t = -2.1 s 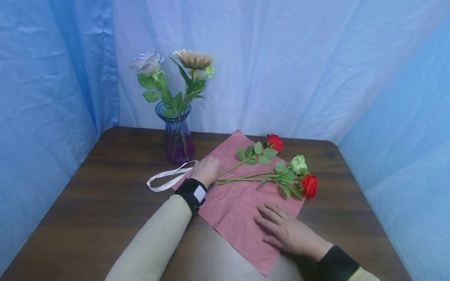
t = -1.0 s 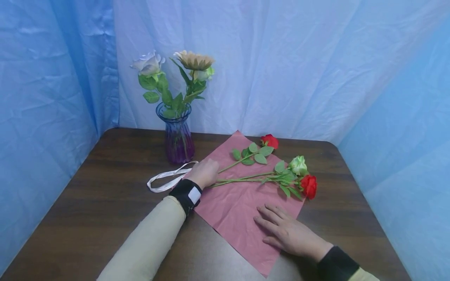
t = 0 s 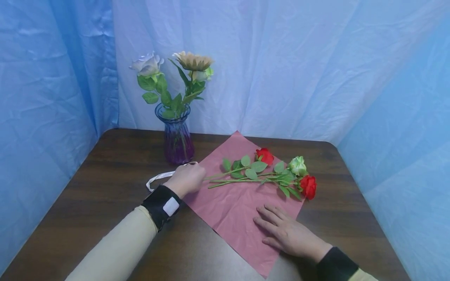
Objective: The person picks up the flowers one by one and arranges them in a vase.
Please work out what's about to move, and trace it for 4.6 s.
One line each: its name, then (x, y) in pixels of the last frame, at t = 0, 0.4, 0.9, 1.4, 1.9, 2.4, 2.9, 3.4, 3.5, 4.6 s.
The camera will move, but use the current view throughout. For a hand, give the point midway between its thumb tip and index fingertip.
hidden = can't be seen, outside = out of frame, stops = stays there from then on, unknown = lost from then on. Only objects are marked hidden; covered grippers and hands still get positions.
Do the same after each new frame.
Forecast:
long-stemmed red rose: (233, 171) (225, 179) (228, 178) (228, 178) (231, 177) (232, 176) (238, 171) (250, 169) (252, 168) (258, 160)
left hand: (198, 181) (190, 188) (200, 183) (224, 174) (226, 175) (226, 175) (231, 171) (243, 169) (244, 168) (250, 159)

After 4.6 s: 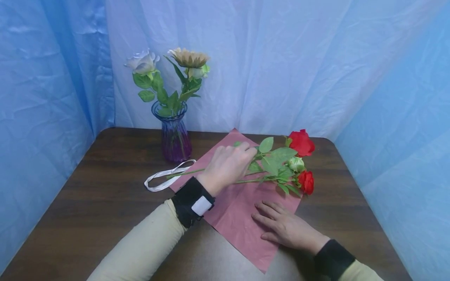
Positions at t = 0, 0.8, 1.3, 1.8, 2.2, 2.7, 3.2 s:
long-stemmed red rose: (256, 157) (260, 152) (260, 151) (262, 145) (246, 122) (237, 99) (210, 72)
left hand: (248, 157) (250, 154) (249, 149) (250, 140) (240, 121) (234, 98) (208, 72)

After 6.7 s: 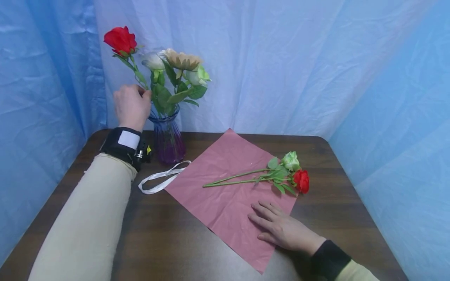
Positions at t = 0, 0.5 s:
left hand: (145, 92) (182, 90)

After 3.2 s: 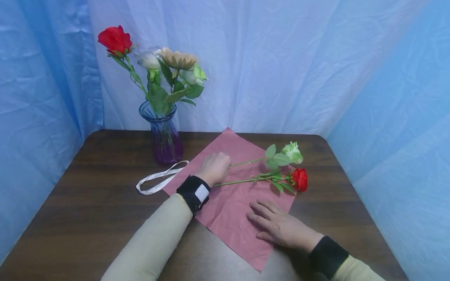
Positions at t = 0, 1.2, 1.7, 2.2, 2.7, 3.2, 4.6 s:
pale green rose: (259, 161) (239, 180) (242, 184) (242, 184) (242, 184) (242, 177) (215, 136)
left hand: (224, 169) (201, 179) (212, 184) (233, 181) (235, 183) (235, 177) (218, 137)

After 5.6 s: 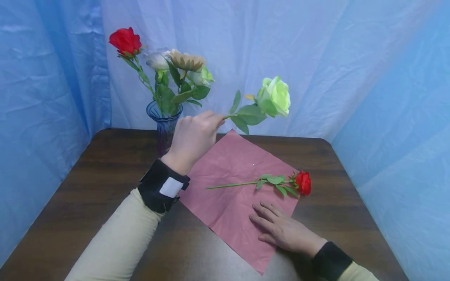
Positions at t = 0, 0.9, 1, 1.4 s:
pale green rose: (225, 117) (226, 99) (224, 98) (208, 98)
left hand: (221, 119) (218, 96) (217, 96) (206, 97)

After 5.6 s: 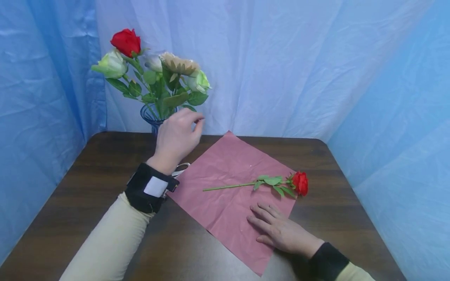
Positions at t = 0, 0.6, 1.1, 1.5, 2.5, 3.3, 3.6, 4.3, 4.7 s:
red flower with narrow leaves: (259, 183) (259, 183) (259, 183) (259, 183) (259, 183) (245, 184) (237, 185) (233, 186) (233, 186)
left hand: (201, 119) (233, 156) (234, 170) (235, 176) (222, 186) (207, 188) (198, 189) (208, 187) (223, 183)

